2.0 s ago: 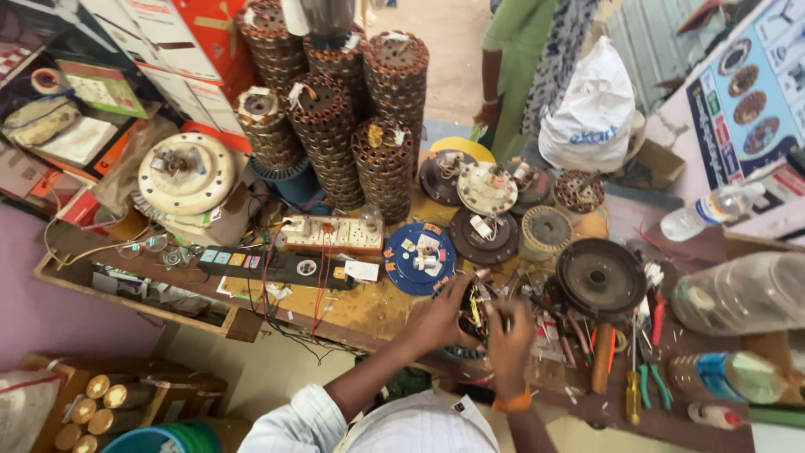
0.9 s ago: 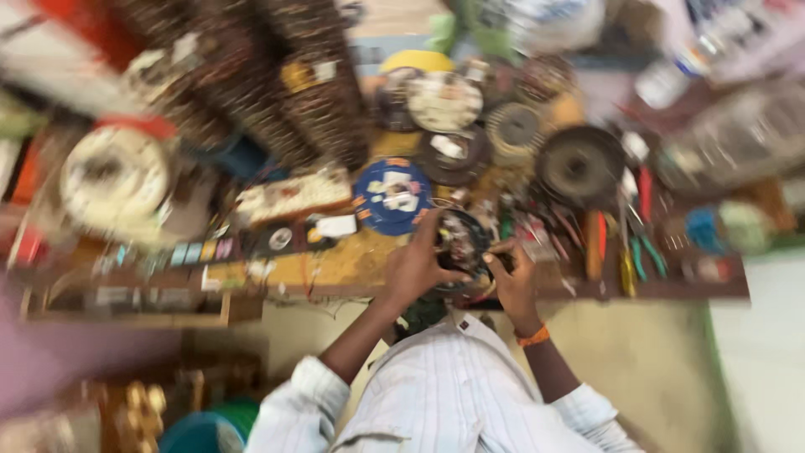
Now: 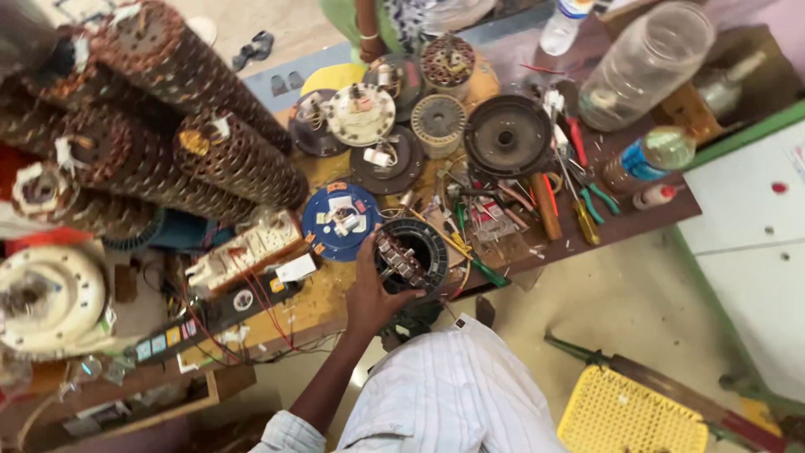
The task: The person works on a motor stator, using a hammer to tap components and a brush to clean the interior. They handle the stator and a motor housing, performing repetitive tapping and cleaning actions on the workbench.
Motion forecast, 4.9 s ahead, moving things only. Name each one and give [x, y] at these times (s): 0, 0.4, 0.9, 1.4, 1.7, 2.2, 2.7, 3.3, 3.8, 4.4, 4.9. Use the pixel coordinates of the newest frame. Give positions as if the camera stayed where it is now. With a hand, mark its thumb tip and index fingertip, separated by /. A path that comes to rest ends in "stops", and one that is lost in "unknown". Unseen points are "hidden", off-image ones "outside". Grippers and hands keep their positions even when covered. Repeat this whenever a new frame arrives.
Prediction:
copper-wound motor stator with shaft: [400, 259] [399, 262] [396, 260] [394, 271] [393, 273] [399, 271] [397, 269] [406, 263] [411, 266] [416, 264] [415, 260]
thin dark blade tool: [533, 287] [554, 304] hidden hidden hidden hidden hidden [430, 221] [411, 228] stops
left hand: [422, 296]/[369, 234] [425, 297]/[366, 241] [420, 299]/[376, 241] [419, 306]/[369, 253] [418, 308]/[369, 257] [423, 307]/[373, 257] [422, 298]/[369, 249] [431, 304]/[384, 244] [430, 301]/[382, 237] stops
right hand: [614, 359]/[607, 357] [560, 278]/[552, 279] [471, 154]/[464, 156] [402, 78]/[395, 90] [459, 83]/[449, 90] [479, 194]/[470, 196] [406, 113]/[396, 131] [430, 239]/[422, 221] [401, 245]/[409, 235] [402, 240]/[409, 235] [405, 244]/[413, 241]

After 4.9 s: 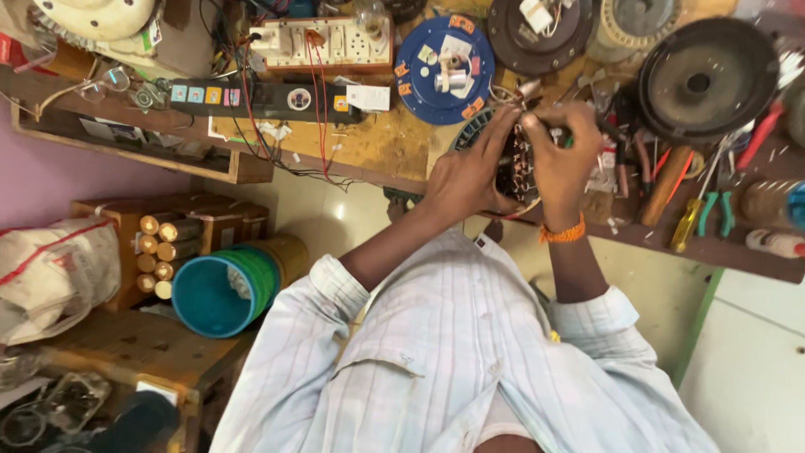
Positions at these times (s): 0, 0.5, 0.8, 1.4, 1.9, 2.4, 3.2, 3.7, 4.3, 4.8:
copper-wound motor stator with shaft: [521, 161] [518, 144] [523, 147] [523, 152] [519, 148] [516, 149] [520, 139] [521, 130] [525, 140] [518, 139]
thin dark blade tool: [553, 125] [557, 151] [561, 153] [560, 142] [558, 144] [548, 138] [552, 146] [555, 121] [554, 119] [548, 118]
left hand: [508, 212]/[505, 111] [515, 194]/[499, 90] [513, 196]/[503, 96] [505, 188]/[534, 115] [501, 185]/[527, 115] [514, 198]/[511, 93] [515, 191]/[511, 84] [519, 183]/[514, 77] unknown
right hand: [526, 139]/[539, 140] [538, 138]/[550, 143] [540, 145]/[550, 148] [540, 139]/[549, 143] [535, 141]/[545, 144] [527, 140]/[539, 143] [535, 139]/[544, 144] [536, 120]/[549, 120] [532, 118]/[545, 118] [529, 119]/[543, 120]

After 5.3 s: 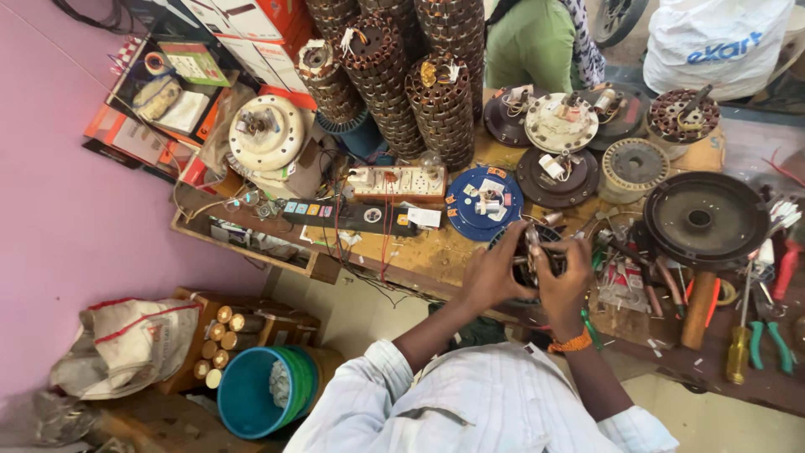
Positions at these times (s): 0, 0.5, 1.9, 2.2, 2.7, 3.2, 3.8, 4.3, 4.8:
copper-wound motor stator with shaft: [531, 254] [535, 253] [551, 270] [554, 270] [552, 277] [554, 269] [539, 255] [543, 257] [546, 255]
thin dark blade tool: [552, 248] [558, 242] [572, 244] [583, 280] [578, 261] [586, 258] [567, 272] [576, 272] [573, 250]
left hand: [536, 297]/[521, 224] [531, 295]/[527, 224] [553, 313]/[536, 230] [548, 313]/[536, 229] [550, 315]/[537, 231] [546, 310]/[541, 231] [542, 289]/[527, 214] [540, 296]/[525, 218] [547, 295]/[532, 216]
right hand: [538, 252]/[550, 251] [541, 247]/[552, 249] [558, 241]/[571, 242] [562, 260]/[572, 264] [557, 261]/[566, 262] [571, 254]/[580, 258] [553, 265]/[563, 266] [557, 269]/[565, 269] [559, 248]/[567, 250]

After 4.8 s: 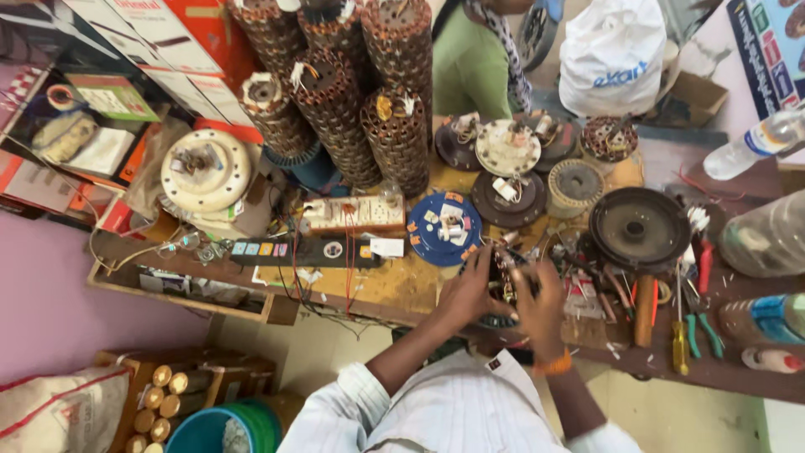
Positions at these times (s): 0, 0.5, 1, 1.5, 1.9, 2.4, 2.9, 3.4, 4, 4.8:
copper-wound motor stator with shaft: [504, 278] [501, 286] [488, 281] [476, 281] [469, 286] [469, 282] [476, 280] [480, 280] [455, 251] [493, 240]
metal pliers with pinkish handles: [611, 291] [611, 291] [611, 291] [611, 291] [611, 291] [602, 302] [592, 313] [601, 302] [601, 309] [588, 278]
thin dark blade tool: [530, 271] [525, 277] [576, 265] [573, 260] [573, 260] hidden hidden hidden hidden hidden
left hand: [511, 317]/[487, 240] [510, 323]/[486, 248] [497, 321]/[468, 254] [464, 318]/[460, 282] [451, 308]/[455, 280] [452, 301]/[452, 275] [460, 302]/[462, 277] [468, 298]/[477, 268] [451, 269]/[464, 277] [483, 276]/[494, 289]
right hand: [516, 271]/[524, 271] [513, 278]/[521, 273] [583, 287]/[566, 293] [657, 329]/[655, 325] [612, 309]/[614, 305] [574, 277]/[602, 253] [586, 299]/[573, 293] [592, 306]/[571, 303] [561, 325]/[605, 282] [543, 311]/[577, 266]

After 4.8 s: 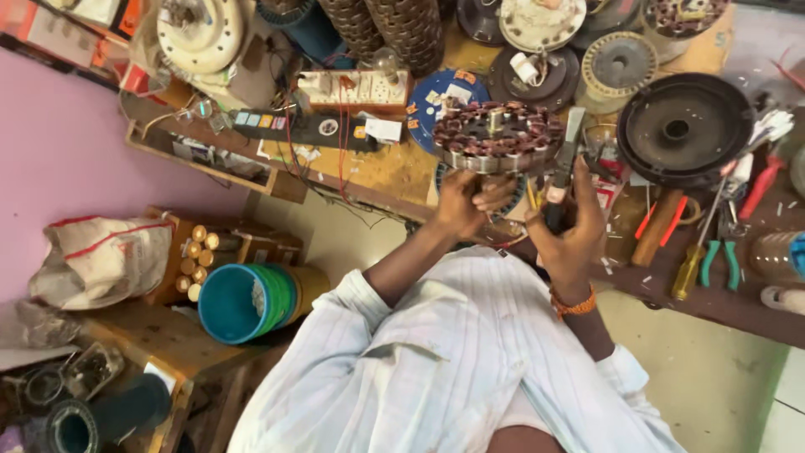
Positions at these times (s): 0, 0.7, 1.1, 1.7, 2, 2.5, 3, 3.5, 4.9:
copper-wound motor stator with shaft: [498, 138] [485, 174] [526, 174] [502, 230] [499, 251] [545, 229] [526, 167] [536, 173] [530, 159]
metal pliers with pinkish handles: [562, 176] [561, 214] [579, 225] [641, 273] [601, 264] [660, 226] [638, 214] [623, 228] [553, 216]
left hand: [479, 179]/[489, 195] [472, 182]/[516, 191] [499, 205]/[502, 223] [498, 189]/[543, 188] [491, 200]/[524, 197] [525, 209]/[538, 206] [519, 185]/[522, 187] [533, 193]/[525, 186] [498, 199]/[504, 183]
right hand: [534, 224]/[585, 177] [527, 249]/[567, 208] [543, 255]/[589, 230] [564, 283]/[592, 261] [555, 294]/[573, 256] [598, 257]/[624, 205] [579, 244]/[631, 208] [561, 235]/[619, 203] [537, 239]/[569, 212]

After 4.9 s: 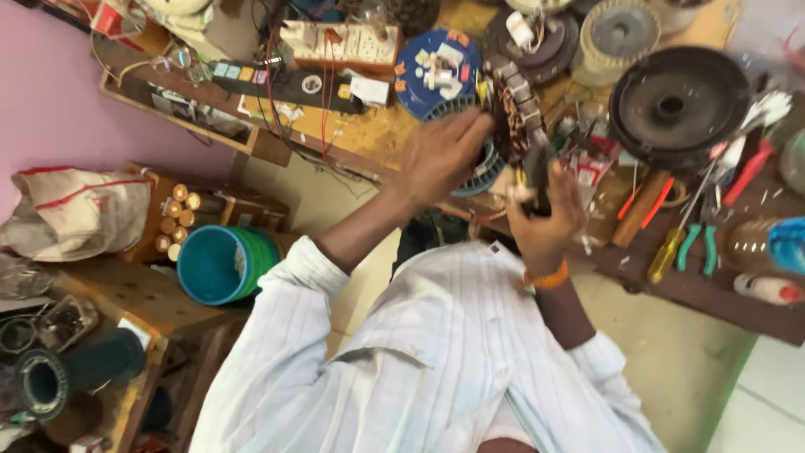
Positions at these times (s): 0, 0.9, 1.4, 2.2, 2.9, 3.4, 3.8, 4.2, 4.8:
copper-wound motor stator with shaft: [516, 111] [525, 141] [513, 152] [511, 160] [515, 174] [488, 221] [508, 202] [553, 145] [562, 158]
metal pliers with pinkish handles: [533, 179] [624, 217] [637, 224] [576, 193] [591, 203] [580, 214] [604, 256] [611, 229] [595, 227]
left hand: [477, 156]/[484, 137] [497, 176]/[507, 166] [505, 175]/[505, 168] [481, 184]/[508, 189] [472, 178]/[532, 197] [478, 190]/[537, 196] [486, 199]/[553, 196] [515, 178]/[543, 187] [530, 176]/[527, 210]
right hand: [517, 203]/[554, 175] [565, 218]/[623, 196] [590, 222]/[686, 209] [546, 225]/[599, 185] [561, 238]/[594, 195] [556, 248]/[588, 190] [541, 254]/[585, 228] [564, 248]/[637, 214] [563, 233]/[618, 217]

